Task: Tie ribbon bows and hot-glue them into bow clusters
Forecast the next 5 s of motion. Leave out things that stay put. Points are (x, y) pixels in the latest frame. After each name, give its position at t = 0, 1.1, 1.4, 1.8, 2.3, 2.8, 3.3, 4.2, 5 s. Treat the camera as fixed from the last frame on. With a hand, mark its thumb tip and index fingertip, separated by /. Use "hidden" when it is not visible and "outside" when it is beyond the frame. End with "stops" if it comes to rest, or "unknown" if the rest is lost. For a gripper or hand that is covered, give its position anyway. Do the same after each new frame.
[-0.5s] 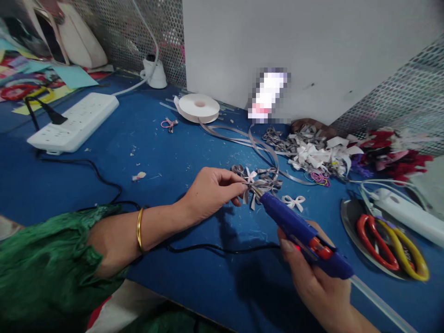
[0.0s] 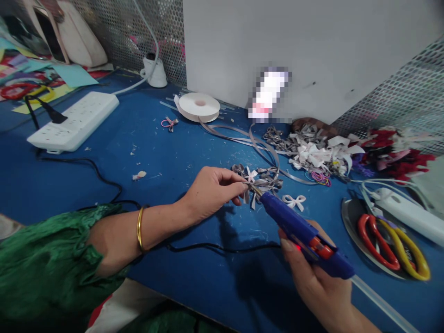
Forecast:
blue hot glue gun: (309, 240) (313, 240) (312, 241) (312, 242) (313, 240) (311, 240) (312, 238) (328, 244) (287, 214)
small grey ribbon bow: (247, 189) (247, 187) (247, 187) (247, 187) (248, 187) (247, 187) (246, 187) (246, 187) (230, 153)
left hand: (250, 187)/(250, 191) (248, 186)/(250, 190) (248, 186)/(250, 190) (247, 186)/(249, 192) (248, 186)/(250, 193) (247, 187)/(250, 192) (247, 187)/(249, 193) (245, 185)/(247, 195) (227, 151)/(227, 159)
right hand: (280, 240)/(282, 230) (282, 242)/(285, 232) (283, 242)/(287, 230) (284, 243)/(288, 232) (283, 241)/(286, 235) (282, 241)/(284, 231) (282, 238)/(285, 232) (295, 242)/(289, 226) (287, 217)/(277, 221)

